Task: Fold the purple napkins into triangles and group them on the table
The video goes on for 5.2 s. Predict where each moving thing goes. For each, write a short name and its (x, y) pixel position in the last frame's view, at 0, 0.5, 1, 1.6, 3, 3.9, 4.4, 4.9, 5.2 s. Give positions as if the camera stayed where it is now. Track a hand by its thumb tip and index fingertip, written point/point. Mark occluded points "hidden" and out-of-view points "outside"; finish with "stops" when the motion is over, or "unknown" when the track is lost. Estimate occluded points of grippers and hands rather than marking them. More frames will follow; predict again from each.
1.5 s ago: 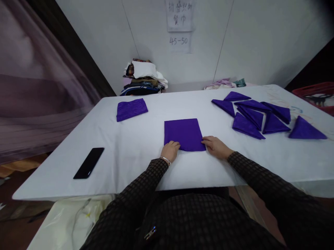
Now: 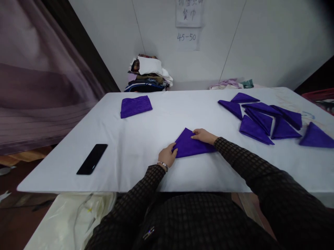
left hand: (176, 149)/(175, 143) (173, 147)/(172, 142) (173, 148)/(171, 142) (191, 152)/(188, 140) (190, 151)/(185, 139) (189, 151)/(185, 139) (184, 145)/(181, 138) (175, 146)/(174, 140) (174, 146)/(175, 141)
right hand: (191, 137)/(191, 135) (192, 135)/(190, 131) (190, 135)/(190, 129) (189, 135)/(189, 129) (217, 147)/(217, 146) (217, 144)/(218, 146) (217, 144)/(219, 146) (210, 145)/(213, 145) (200, 141)/(203, 141)

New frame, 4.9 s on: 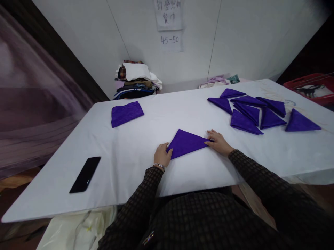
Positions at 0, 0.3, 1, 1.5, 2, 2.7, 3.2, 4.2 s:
purple cloth napkin: (185, 143) (185, 143) (187, 146) (185, 146) (183, 146) (189, 146) (190, 154) (191, 150)
left hand: (171, 149)/(169, 143) (170, 149)/(170, 144) (172, 155)/(173, 147) (171, 152)/(170, 144) (172, 150)/(171, 143) (173, 154)/(176, 152) (187, 177)/(188, 176) (168, 147)/(159, 138)
right hand: (205, 143)/(207, 142) (195, 141)/(198, 140) (203, 156)/(201, 155) (193, 139)/(193, 139) (190, 140)/(190, 138) (198, 156)/(192, 157) (211, 175)/(199, 173) (219, 148)/(211, 146)

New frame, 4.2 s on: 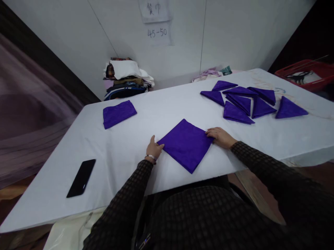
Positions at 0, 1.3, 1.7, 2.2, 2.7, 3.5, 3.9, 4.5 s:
purple cloth napkin: (186, 144) (184, 137) (183, 135) stops
left hand: (163, 144)/(153, 135) (179, 152)/(178, 143) (167, 142)/(165, 137) (164, 141)/(164, 137) (165, 141)/(163, 137) (164, 142)/(162, 138) (160, 151)/(158, 146) (160, 149)/(161, 148)
right hand: (213, 140)/(205, 139) (196, 142)/(194, 144) (187, 128)/(188, 129) (186, 127)/(187, 126) (182, 129)/(180, 122) (177, 135)/(177, 125) unknown

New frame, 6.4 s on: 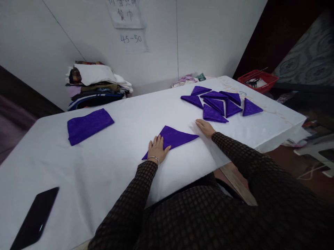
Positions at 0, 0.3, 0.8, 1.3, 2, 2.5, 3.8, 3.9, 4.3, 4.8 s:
purple cloth napkin: (171, 138) (170, 138) (175, 141) (173, 151) (170, 154) stops
left hand: (169, 145)/(163, 137) (170, 146)/(163, 137) (173, 151)/(170, 138) (181, 163)/(182, 156) (165, 155)/(161, 153) (151, 150)/(152, 148) (151, 146)/(154, 146) (150, 146)/(153, 145) (152, 146)/(152, 149) (153, 145)/(153, 149)
right hand: (196, 123)/(193, 121) (191, 143)/(182, 140) (196, 145)/(190, 146) (189, 158)/(181, 158) (158, 150)/(158, 149) (162, 148)/(159, 144) (157, 149)/(152, 143) (157, 149)/(152, 142) (157, 149)/(152, 142) (166, 147)/(161, 137)

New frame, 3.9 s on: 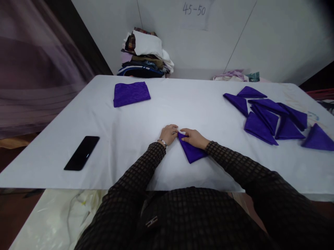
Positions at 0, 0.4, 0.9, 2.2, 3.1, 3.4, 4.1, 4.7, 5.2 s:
purple cloth napkin: (193, 150) (193, 150) (192, 149) (194, 149) (192, 149) (192, 144) (199, 138) stops
left hand: (176, 133)/(179, 134) (179, 134)/(177, 137) (179, 133)/(178, 137) (180, 132)/(177, 136) (181, 134)/(183, 135) (176, 142)/(182, 137) (187, 137)/(183, 136) (184, 135)/(182, 137) (182, 136)/(182, 137)
right hand: (183, 139)/(180, 131) (182, 139)/(180, 130) (192, 142)/(191, 129) (217, 151)/(214, 140) (205, 156)/(195, 150) (207, 150)/(199, 143) (213, 140)/(209, 134) (195, 151)/(196, 138) (189, 145)/(191, 131)

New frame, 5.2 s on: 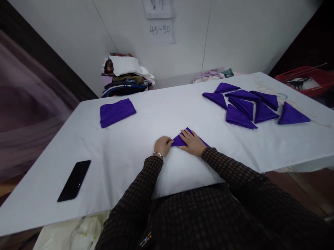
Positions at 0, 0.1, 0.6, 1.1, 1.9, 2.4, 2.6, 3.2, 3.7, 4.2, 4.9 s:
purple cloth napkin: (186, 139) (186, 140) (187, 140) (188, 139) (188, 138) (186, 139) (186, 139) (183, 139) (183, 139) (184, 136) (179, 137)
left hand: (172, 141)/(171, 142) (167, 141)/(168, 142) (169, 146)/(171, 142) (176, 143)/(178, 136) (192, 143)/(183, 132) unknown
right hand: (179, 148)/(179, 135) (179, 148)/(179, 135) (179, 149)/(179, 135) (180, 149)/(178, 137) (198, 157)/(197, 142) (221, 160)/(218, 148) (216, 152)/(213, 144) (181, 141)/(182, 130) stops

